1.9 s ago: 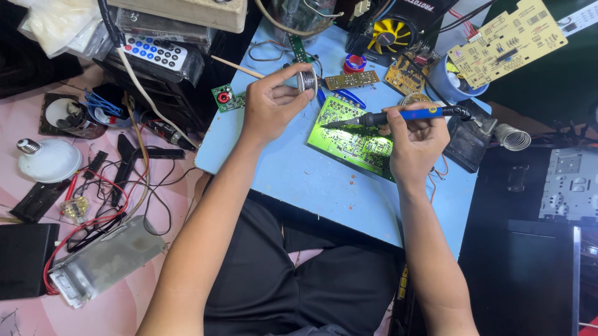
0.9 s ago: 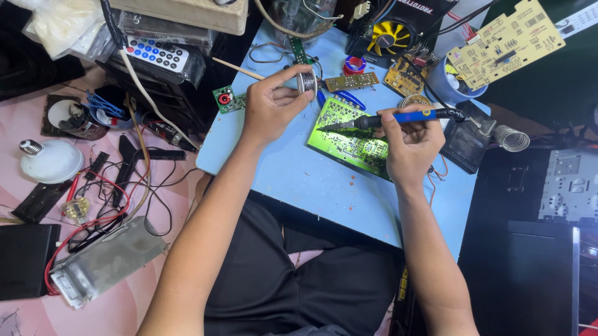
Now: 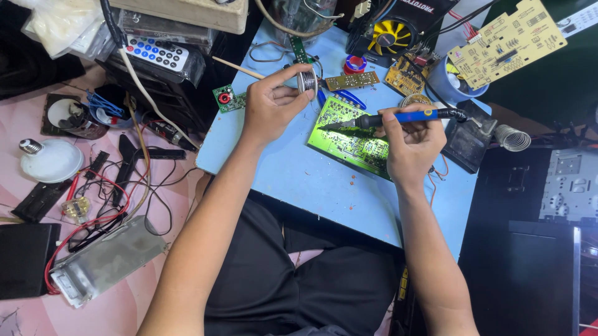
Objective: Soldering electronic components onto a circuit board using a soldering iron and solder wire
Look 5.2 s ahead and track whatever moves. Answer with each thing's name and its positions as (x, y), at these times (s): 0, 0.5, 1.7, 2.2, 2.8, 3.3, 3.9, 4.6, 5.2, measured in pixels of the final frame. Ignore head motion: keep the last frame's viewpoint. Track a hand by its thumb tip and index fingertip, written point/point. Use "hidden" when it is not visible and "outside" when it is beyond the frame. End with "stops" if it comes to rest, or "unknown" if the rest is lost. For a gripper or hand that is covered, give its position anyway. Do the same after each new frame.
blue soldering iron: (390, 119) (390, 118) (389, 119) (389, 119) (391, 119) (394, 118) (394, 118) (401, 116) (402, 116)
right hand: (386, 110)/(401, 109) (386, 111)/(401, 110) (387, 110)/(402, 109) (385, 111)/(401, 111) (390, 110)/(405, 109) (391, 109)/(406, 109) (391, 109)/(406, 109) (402, 107)/(416, 108) (401, 108)/(416, 109)

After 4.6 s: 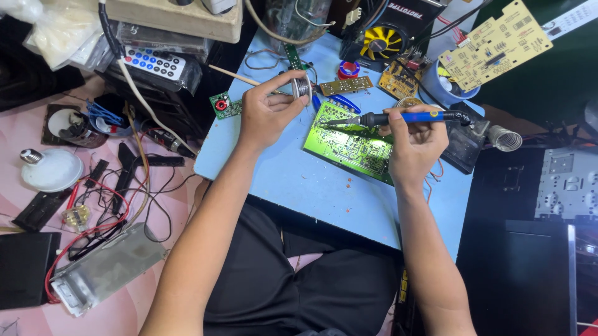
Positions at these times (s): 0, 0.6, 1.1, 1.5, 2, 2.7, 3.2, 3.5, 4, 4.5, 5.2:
spool of solder wire: (301, 89) (308, 90) (309, 92) (308, 94) (309, 95) (310, 92) (310, 93) stops
left hand: (307, 100)/(305, 75) (311, 103)/(309, 79) (312, 105)/(310, 82) (312, 107)/(310, 83) (312, 107)/(310, 83) (311, 101)/(310, 81) (311, 101)/(310, 83) stops

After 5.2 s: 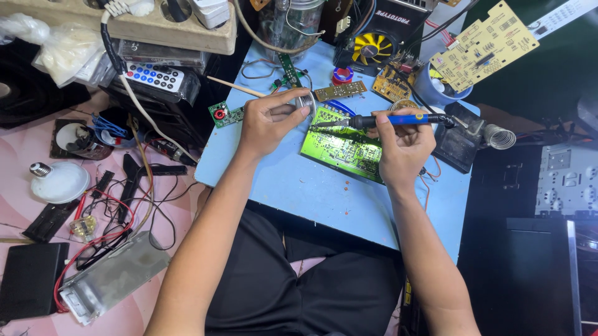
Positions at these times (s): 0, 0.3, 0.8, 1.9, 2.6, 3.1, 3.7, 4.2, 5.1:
spool of solder wire: (306, 103) (297, 95) (268, 82) (306, 104) (307, 105) (308, 105) (297, 94) stops
left hand: (307, 110)/(306, 93) (300, 103)/(299, 85) (263, 86)/(262, 69) (313, 115)/(302, 94) (312, 116)/(302, 96) (314, 116)/(303, 95) (302, 103)/(288, 85) stops

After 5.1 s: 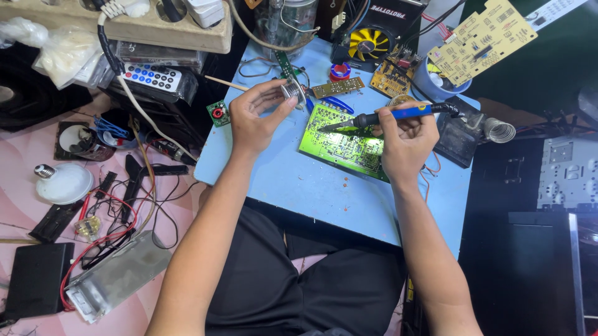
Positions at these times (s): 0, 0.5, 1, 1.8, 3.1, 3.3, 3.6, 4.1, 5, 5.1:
blue soldering iron: (385, 117) (390, 116) (392, 115) (393, 116) (397, 116) (392, 117) (387, 116) (393, 126) (421, 121) (426, 118)
spool of solder wire: (293, 92) (291, 94) (290, 91) (292, 97) (296, 116) (298, 116) (299, 114) (309, 97) (331, 105) (319, 101)
left hand: (299, 100)/(285, 83) (292, 98)/(286, 78) (290, 103)/(285, 79) (296, 97)/(290, 93) (304, 127)/(307, 110) (307, 125)/(313, 109) (308, 124)/(318, 114) (323, 102)/(321, 84) (339, 122)/(354, 86) (332, 117)/(325, 73)
right hand: (384, 108)/(398, 107) (391, 106)/(404, 106) (392, 106)/(407, 106) (393, 106)/(407, 107) (395, 107)/(408, 107) (390, 109)/(404, 108) (384, 109)/(398, 108) (377, 119)/(392, 118) (404, 112)/(421, 112) (410, 110)/(425, 111)

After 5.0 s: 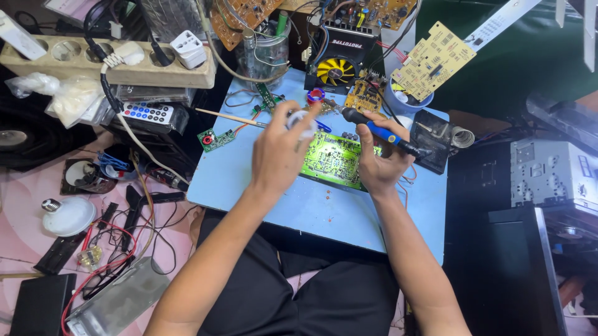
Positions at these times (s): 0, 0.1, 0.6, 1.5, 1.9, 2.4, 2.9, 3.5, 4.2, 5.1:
blue soldering iron: (377, 130) (380, 127) (383, 121) (366, 123) (359, 123) (362, 122) (365, 123) (368, 122) (362, 125) (353, 127)
spool of solder wire: (299, 122) (289, 119) (266, 120) (272, 118) (263, 122) (263, 119) (264, 116) (270, 117) (265, 117) (268, 124)
left hand: (309, 136)/(316, 105) (302, 132)/(290, 96) (271, 125)/(272, 107) (284, 127)/(272, 101) (278, 128)/(262, 106) (277, 128)/(262, 104) (275, 122)/(264, 99) (288, 124)/(273, 100) (278, 125)/(260, 108) (276, 133)/(262, 116)
right hand: (361, 123)/(376, 122) (366, 121)/(379, 121) (382, 117)/(394, 117) (354, 119)/(380, 114) (348, 122)/(362, 117) (352, 120)/(365, 116) (354, 120)/(368, 115) (356, 120)/(370, 115) (354, 121)/(367, 116) (345, 124)/(359, 119)

